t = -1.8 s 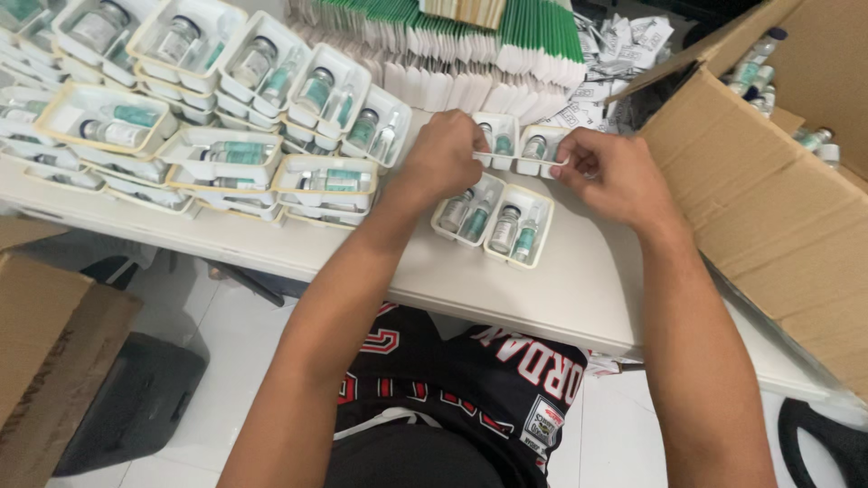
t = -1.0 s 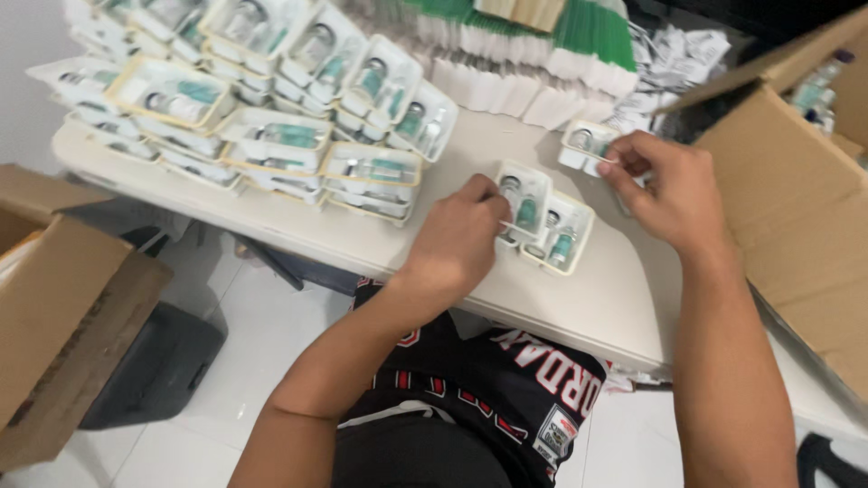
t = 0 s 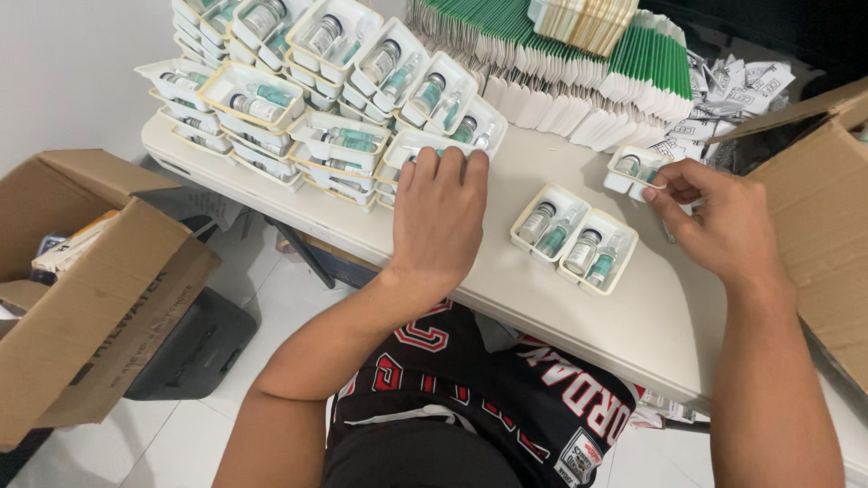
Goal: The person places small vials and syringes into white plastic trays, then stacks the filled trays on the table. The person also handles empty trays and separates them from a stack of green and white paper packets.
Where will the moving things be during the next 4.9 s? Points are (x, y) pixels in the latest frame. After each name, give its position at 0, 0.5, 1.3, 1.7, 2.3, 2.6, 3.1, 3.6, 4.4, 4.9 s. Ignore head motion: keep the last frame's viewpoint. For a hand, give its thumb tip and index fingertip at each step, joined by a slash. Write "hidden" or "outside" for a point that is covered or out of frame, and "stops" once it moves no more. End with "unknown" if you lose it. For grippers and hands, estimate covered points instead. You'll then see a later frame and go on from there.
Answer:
white tray with vial and ampoule: (637, 174) (619, 168) (379, 86) (347, 104) (357, 116) (357, 116) (362, 120) (356, 125) stops
white tray with vial and ampoule: (548, 222) (548, 222) (548, 222) (548, 222) (548, 222) (548, 222) (548, 222) (553, 211) (526, 246) (420, 213)
white tray with vial and ampoule: (598, 252) (598, 252) (598, 252) (598, 252) (598, 252) (598, 252) (598, 252) (598, 252) (615, 243) (617, 235)
left hand: (461, 200)/(473, 174) (581, 244)/(590, 189) (416, 143)/(404, 127) (400, 147)/(390, 126) (487, 190)/(467, 161) (458, 181)/(452, 157) (388, 135)/(373, 112) (516, 263)/(516, 228) (509, 287)/(537, 287) (447, 295)/(464, 281)
right hand: (650, 193)/(658, 180) (645, 196)/(652, 192) (546, 273)/(561, 241) (558, 264)/(564, 255) (558, 262)/(560, 253) (557, 262)/(562, 253) (561, 261)/(564, 252) (561, 265)/(565, 257) (617, 298)/(639, 277) (624, 280)/(639, 277)

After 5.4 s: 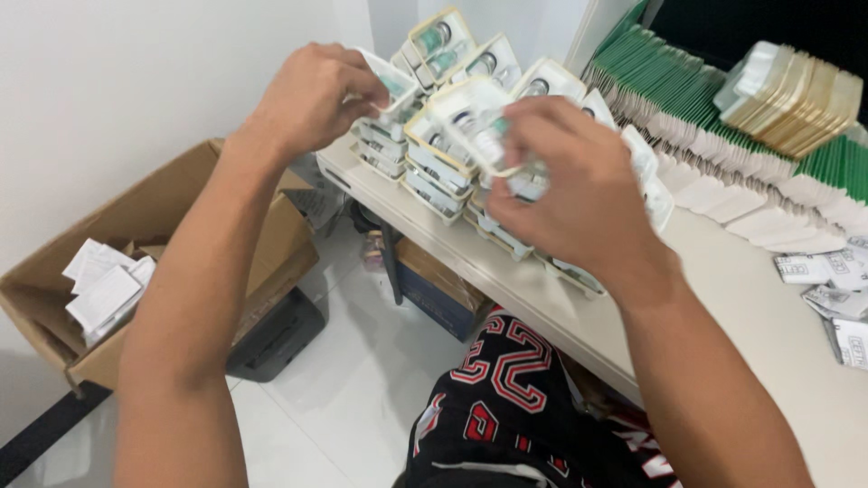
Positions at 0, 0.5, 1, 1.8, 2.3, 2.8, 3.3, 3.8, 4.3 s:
white tray with vial and ampoule: (380, 84) (376, 87) (375, 89) (368, 102) stops
white tray with vial and ampoule: (477, 122) (434, 115) (433, 118) (416, 135) stops
thick stack of nested empty trays: (789, 98) (789, 98) (789, 98) (789, 98) (789, 98) (789, 98) (789, 98) (789, 98) (768, 72)
left hand: (369, 108)/(378, 102) (364, 103)/(363, 85) (368, 117)/(349, 84) (413, 282)/(381, 199) (578, 427)/(566, 290) outside outside outside (807, 114)/(803, 71)
right hand: (499, 177)/(515, 156) (456, 157)/(453, 141) (444, 148)/(444, 129) (405, 296)/(407, 227) (541, 457)/(556, 343) outside outside outside (804, 90)/(790, 106)

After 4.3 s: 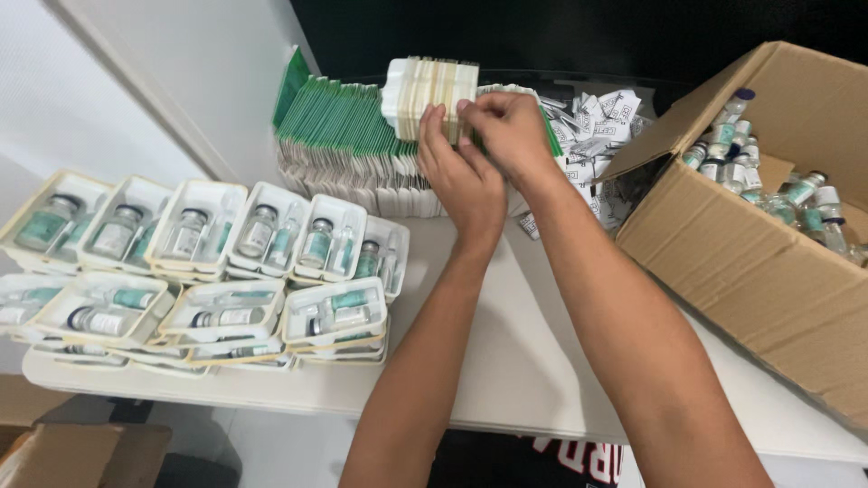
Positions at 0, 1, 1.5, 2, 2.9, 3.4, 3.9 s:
thick stack of nested empty trays: (431, 98) (528, 200) (537, 253) (534, 255) (531, 257) (575, 190) (533, 193)
left hand: (464, 135)/(435, 104) (518, 206)/(509, 169) (555, 256)/(550, 224) (551, 258)/(542, 228) (545, 259)/(541, 229) (515, 223)/(545, 171) (550, 208)/(492, 160)
right hand: (460, 105)/(463, 119) (585, 205)/(626, 167) (561, 244)/(553, 218) (559, 250)/(550, 209) (563, 261)/(552, 210) (614, 194)/(574, 186) (584, 216)/(586, 183)

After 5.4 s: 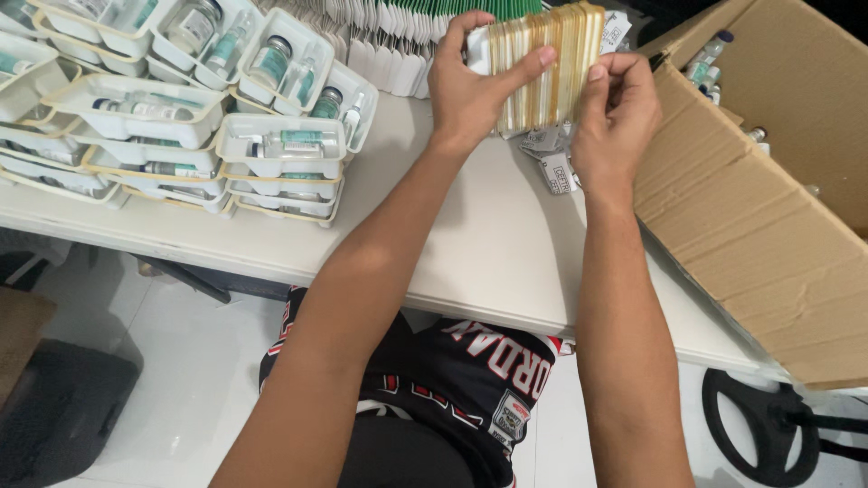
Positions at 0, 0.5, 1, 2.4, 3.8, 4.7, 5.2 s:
thick stack of nested empty trays: (538, 70) (542, 71) (547, 99) (534, 90) (531, 90) (525, 71) (512, 19)
thin stack of nested empty trays: hidden hidden hidden hidden hidden (645, 76) (625, 71)
left hand: (547, 56)/(495, 19) (549, 71)/(495, 21) (551, 109)/(522, 40) (544, 90)/(525, 32) (544, 96)/(521, 37) (549, 68)/(512, 19) (526, 17)/outside
right hand: (598, 61)/(594, 72) (596, 67)/(593, 75) (614, 58)/(606, 75) (592, 74)/(597, 66) (585, 73)/(583, 75) (701, 78)/(684, 80) (679, 64)/(665, 75)

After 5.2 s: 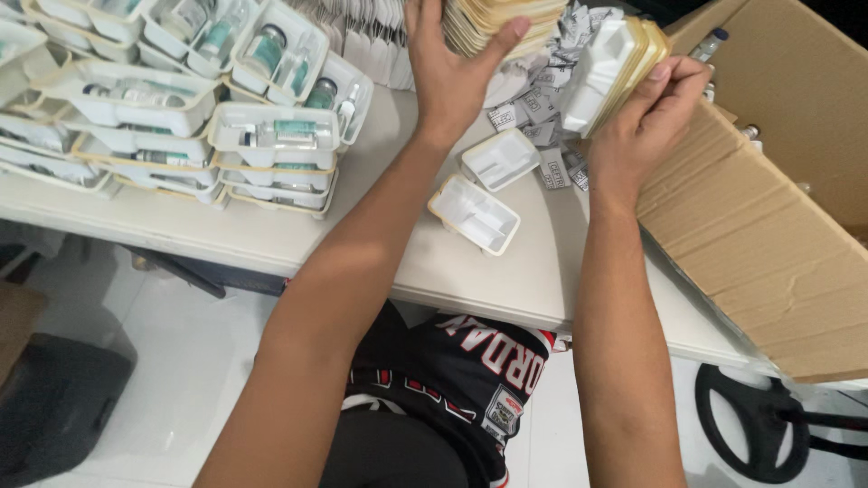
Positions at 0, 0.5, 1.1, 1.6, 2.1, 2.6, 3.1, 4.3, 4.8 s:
thick stack of nested empty trays: (502, 24) (484, 13) (463, 0) stops
thin stack of nested empty trays: (613, 76) (609, 77) (540, 94) (566, 72) (489, 57) (535, 86) (533, 85) (447, 57) (451, 56)
empty white plastic tray: hidden hidden hidden hidden (546, 106) (515, 161) (515, 161) (506, 147) (562, 92)
left hand: (515, 23)/outside (505, 11)/outside (568, 91)/(558, 45) (581, 99)/(554, 48) (488, 22)/(470, 10) (555, 78)/(539, 26) (555, 84)/(535, 38) (437, 17)/(427, 17) (430, 17)/(433, 17)
right hand: (664, 69)/(651, 80) (657, 67)/(648, 76) (574, 78)/(572, 79) (620, 75)/(608, 80) (573, 87)/(572, 87) (575, 76)/(566, 72) (590, 80)/(586, 83) (499, 184)/(503, 116) (534, 138)/(573, 82)

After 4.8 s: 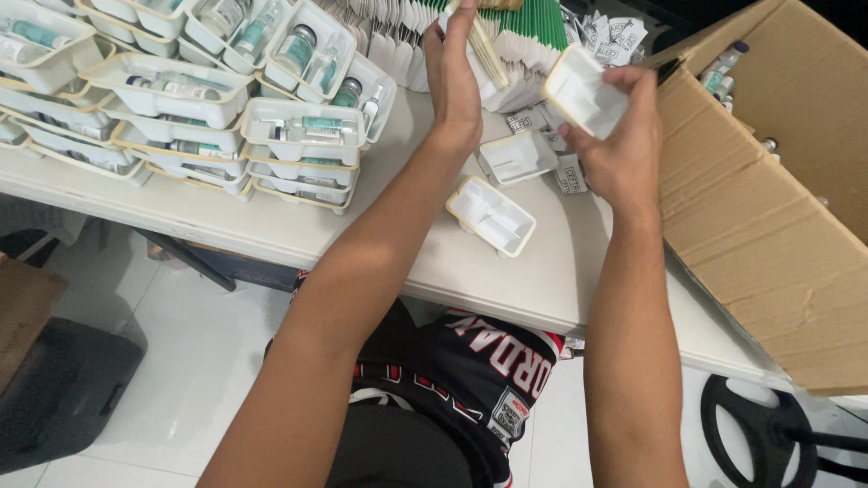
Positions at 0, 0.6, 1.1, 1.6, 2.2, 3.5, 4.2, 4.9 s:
thick stack of nested empty trays: (499, 5) (499, 5) (499, 5) (499, 5) (499, 5) (499, 5) outside (698, 3)
thin stack of nested empty trays: (477, 52) (571, 87) (512, 42) (487, 31) (634, 55) (664, 43) (753, 64) (757, 58)
empty white plastic tray: (587, 92) (534, 152) stops
empty white plastic tray: hidden hidden (631, 80) (533, 131) (544, 88) stops
left hand: (461, 11)/(462, 13) (585, 109)/(585, 47) (549, 38)/(537, 3) (514, 24)/outside (569, 183)/(553, 76) (687, 61)/outside outside (667, 103)/(732, 8)
right hand: (556, 137)/(600, 82) (611, 86)/(604, 84) (685, 73)/(668, 79) (555, 114)/(563, 109) (608, 95)/(663, 51) (706, 73)/(674, 19) (690, 79)/(744, 79) (745, 90)/(757, 56)

